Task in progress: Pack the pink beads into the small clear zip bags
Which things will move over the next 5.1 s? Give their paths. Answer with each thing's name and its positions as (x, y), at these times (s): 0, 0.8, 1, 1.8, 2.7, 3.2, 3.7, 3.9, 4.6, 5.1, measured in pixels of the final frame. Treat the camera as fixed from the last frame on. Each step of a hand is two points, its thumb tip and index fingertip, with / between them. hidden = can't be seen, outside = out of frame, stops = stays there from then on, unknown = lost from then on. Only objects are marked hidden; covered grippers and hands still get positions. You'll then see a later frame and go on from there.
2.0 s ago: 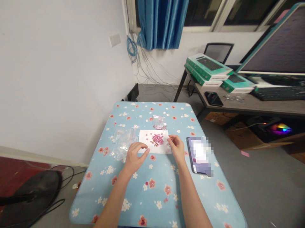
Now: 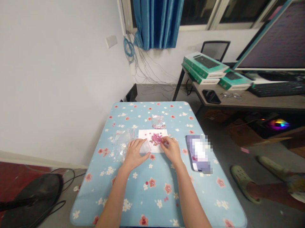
right hand: (163, 144)/(160, 141) (161, 144)/(159, 141) (162, 145)/(160, 142) (160, 144)/(158, 142) (155, 146)/(154, 144) (160, 145)/(157, 144) (157, 144)/(157, 143) (154, 146)/(155, 145) (159, 146)/(157, 145) (158, 144)/(157, 144)

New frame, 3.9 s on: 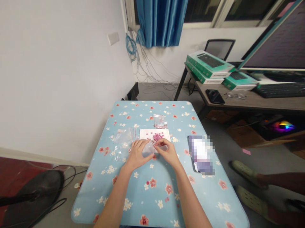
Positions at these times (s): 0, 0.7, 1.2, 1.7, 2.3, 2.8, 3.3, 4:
right hand: (156, 146)/(156, 145) (160, 145)/(158, 145) (159, 144)/(159, 143) (160, 144)/(160, 142) (163, 142)/(163, 141) (157, 145)/(157, 143) (161, 146)/(156, 144) (159, 147)/(155, 144)

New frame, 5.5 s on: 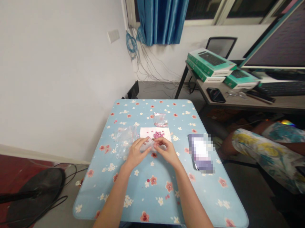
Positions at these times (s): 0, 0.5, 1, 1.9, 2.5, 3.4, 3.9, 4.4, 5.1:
small clear zip bag: (149, 146) (149, 147) (151, 149) (152, 154) (152, 157) (154, 158) (154, 156) (151, 141) (163, 120)
left hand: (150, 147)/(150, 138) (145, 141)/(143, 139) (148, 142)/(146, 146) (151, 145)/(151, 153) (153, 149)/(153, 157) (154, 148)/(157, 157) (151, 146)/(155, 155) (142, 140)/(146, 143) (145, 142)/(147, 144)
right hand: (155, 145)/(154, 141) (156, 144)/(155, 140) (158, 142)/(158, 141) (155, 146)/(155, 139) (154, 147)/(152, 141) (158, 147)/(154, 140) (159, 146)/(155, 139) (157, 145)/(156, 140) (165, 122)/(168, 117)

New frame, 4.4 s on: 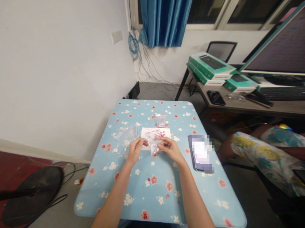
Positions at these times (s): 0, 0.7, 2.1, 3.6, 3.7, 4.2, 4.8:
small clear zip bag: (152, 141) (164, 120) stops
small clear zip bag: hidden (128, 141) (130, 145) (146, 142) stops
left hand: (143, 139)/(147, 143) (146, 142)/(148, 143) (133, 160)/(136, 143) (149, 148)/(146, 136) stops
right hand: (158, 145)/(157, 140) (166, 122)/(169, 118) (170, 137)/(170, 135) (150, 137)/(150, 136) (150, 137)/(150, 137) (153, 139)/(152, 139) (150, 132)/(150, 130)

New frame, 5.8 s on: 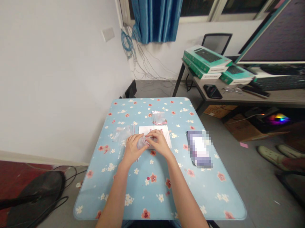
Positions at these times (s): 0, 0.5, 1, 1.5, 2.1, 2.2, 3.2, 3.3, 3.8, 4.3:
right hand: (147, 138)/(145, 137) (152, 130)/(152, 128) (152, 130)/(151, 130) (152, 142)/(151, 141) (162, 138)/(160, 138) (163, 138)/(162, 137) (154, 142)/(153, 142) (153, 143)/(152, 142) (155, 141)/(152, 138) (155, 141)/(153, 138)

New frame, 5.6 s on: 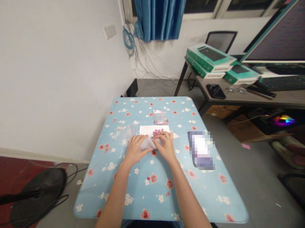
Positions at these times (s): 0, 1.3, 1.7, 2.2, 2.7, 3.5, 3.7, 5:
small clear zip bag: (147, 143) (147, 143) (147, 142) (146, 142) (147, 142) (148, 145) (148, 146) (152, 151)
left hand: (151, 149)/(148, 136) (151, 149)/(148, 136) (151, 148)/(148, 136) (151, 148)/(149, 136) (151, 148)/(148, 135) (142, 137)/(147, 139) (142, 136)/(146, 141) (151, 144)/(151, 151)
right hand: (154, 139)/(154, 139) (155, 138)/(154, 137) (155, 137)/(154, 136) (152, 141)/(150, 140) (153, 140)/(152, 138) (154, 139)/(154, 141) (155, 139)/(155, 141) (152, 143)/(153, 146)

